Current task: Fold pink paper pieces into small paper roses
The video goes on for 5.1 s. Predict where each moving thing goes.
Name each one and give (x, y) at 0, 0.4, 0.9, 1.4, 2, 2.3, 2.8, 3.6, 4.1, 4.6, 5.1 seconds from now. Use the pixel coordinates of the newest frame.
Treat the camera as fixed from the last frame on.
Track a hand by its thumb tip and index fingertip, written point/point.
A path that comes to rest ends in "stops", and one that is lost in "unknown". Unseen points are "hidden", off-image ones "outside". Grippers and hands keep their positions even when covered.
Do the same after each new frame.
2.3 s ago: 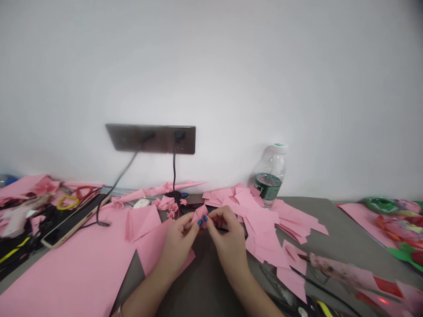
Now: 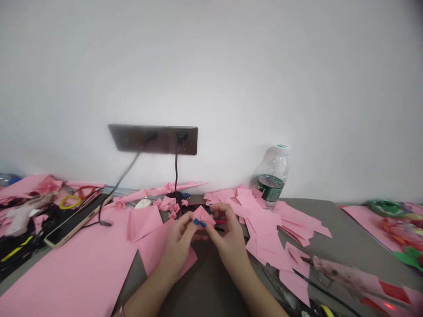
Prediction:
small folded pink paper: (202, 216) (202, 217) (200, 217) (199, 220) (192, 212) (209, 214) (199, 217) stops
left hand: (203, 218)/(207, 219) (205, 221)/(207, 223) (201, 216)/(206, 216) (200, 217)/(205, 218) (195, 215)/(196, 217) (204, 229)/(211, 212) (205, 219)/(208, 218) (205, 219)/(209, 217) (207, 221)/(211, 220) (207, 220)/(211, 219) (200, 216)/(201, 222)
right hand: (207, 221)/(210, 210) (204, 223)/(207, 209) (204, 223)/(197, 210) (200, 222)/(197, 211) (214, 214)/(214, 222) (206, 218)/(210, 223) (206, 217)/(207, 211) (210, 216)/(206, 212) (210, 216)/(211, 224) (211, 215)/(205, 215) (208, 215)/(203, 216)

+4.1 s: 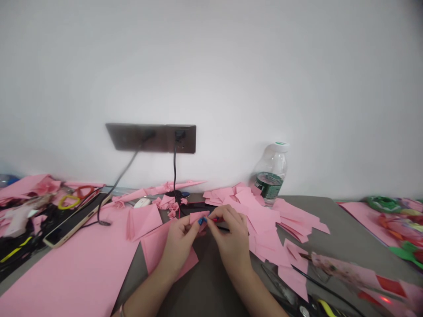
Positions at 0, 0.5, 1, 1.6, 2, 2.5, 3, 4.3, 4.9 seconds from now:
left hand: (206, 219)/(210, 218) (206, 219)/(210, 218) (199, 214)/(200, 221) (194, 211)/(196, 218) (192, 210)/(195, 212) (191, 210)/(194, 207) (195, 211)/(191, 198) (199, 215)/(196, 219) (200, 216)/(198, 222)
right hand: (209, 214)/(210, 222) (210, 213)/(204, 213) (207, 214)/(202, 214) (205, 218)/(202, 223) (202, 220)/(200, 226) (202, 219)/(195, 220) (213, 215)/(206, 210) (202, 218)/(204, 222) (203, 219)/(202, 224)

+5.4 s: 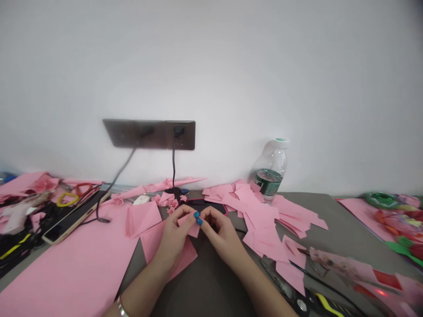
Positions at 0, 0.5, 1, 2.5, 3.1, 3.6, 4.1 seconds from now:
small folded pink paper: (190, 223) (191, 223) (195, 215) (198, 213) (200, 213) (197, 210) (196, 209)
left hand: (197, 214)/(196, 218) (196, 212)/(195, 218) (202, 216)/(200, 216) (205, 217)/(206, 205) (205, 217)/(206, 205) (196, 211)/(200, 202) (196, 210)/(201, 207)
right hand: (200, 218)/(201, 224) (199, 217)/(201, 224) (204, 211)/(208, 221) (207, 215)/(197, 208) (207, 214)/(204, 216) (202, 214)/(200, 218) (200, 216)/(196, 215)

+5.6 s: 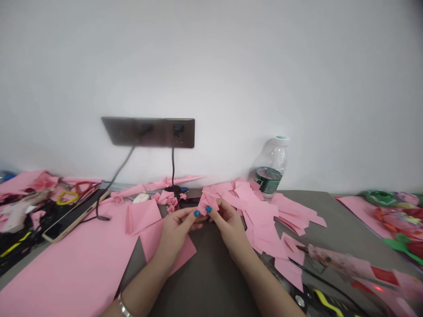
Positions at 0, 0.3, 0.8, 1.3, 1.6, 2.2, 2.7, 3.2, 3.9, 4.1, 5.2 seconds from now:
small folded pink paper: (207, 204) (206, 205) (204, 209) (202, 211) (204, 215) (199, 207) (196, 209) (197, 213) (201, 217) (201, 217) (199, 214)
left hand: (201, 210)/(204, 208) (202, 210)/(203, 209) (206, 214)/(204, 216) (206, 215)/(203, 219) (206, 216)/(208, 221) (202, 211)/(200, 210) (201, 211)/(199, 214) (207, 214)/(211, 214) (203, 211)/(209, 219) (203, 211)/(207, 220) (204, 213)/(208, 212)
right hand: (207, 205)/(211, 214) (206, 207)/(209, 215) (206, 206)/(207, 213) (206, 208)/(209, 219) (208, 205)/(210, 214) (207, 206)/(209, 210) (206, 210)/(209, 213) (207, 212)/(205, 215) (210, 217)/(204, 220) (212, 215)/(205, 217) (206, 207)/(202, 207)

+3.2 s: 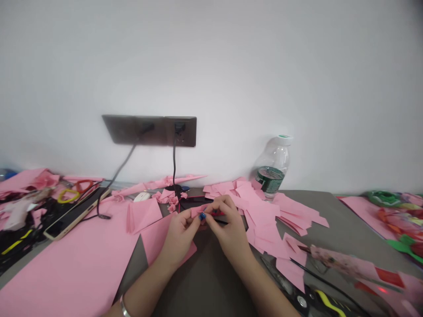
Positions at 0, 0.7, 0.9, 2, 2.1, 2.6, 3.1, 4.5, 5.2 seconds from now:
left hand: (209, 214)/(212, 214) (204, 211)/(210, 218) (205, 210)/(208, 219) (206, 212)/(209, 212) (206, 212)/(208, 212) (203, 211)/(207, 218) (199, 209)/(207, 210) (200, 210)/(206, 208) (199, 210)/(192, 201)
right hand: (208, 212)/(206, 215) (211, 216)/(205, 219) (214, 215)/(206, 217) (207, 206)/(203, 207) (206, 207)/(203, 208) (207, 207)/(210, 203) (204, 214)/(206, 211) (208, 209)/(206, 204) (209, 208)/(211, 196)

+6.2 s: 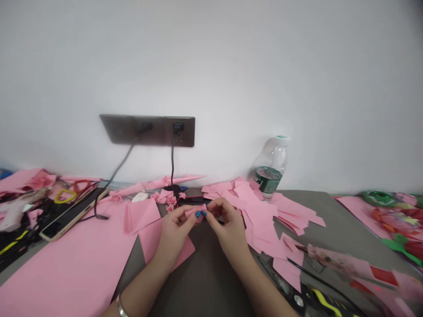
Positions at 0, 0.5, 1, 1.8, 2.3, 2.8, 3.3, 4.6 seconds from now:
left hand: (201, 212)/(201, 207) (202, 213)/(201, 202) (199, 210)/(201, 205) (199, 210)/(203, 207) (198, 209)/(200, 208) (199, 210)/(199, 203) (202, 211)/(198, 201) (193, 207)/(191, 208)
right hand: (207, 210)/(208, 210) (207, 209)/(207, 205) (207, 211)/(202, 214) (204, 208)/(204, 211) (202, 210)/(204, 219) (204, 209)/(207, 218) (203, 208)/(209, 217) (196, 221)/(193, 217)

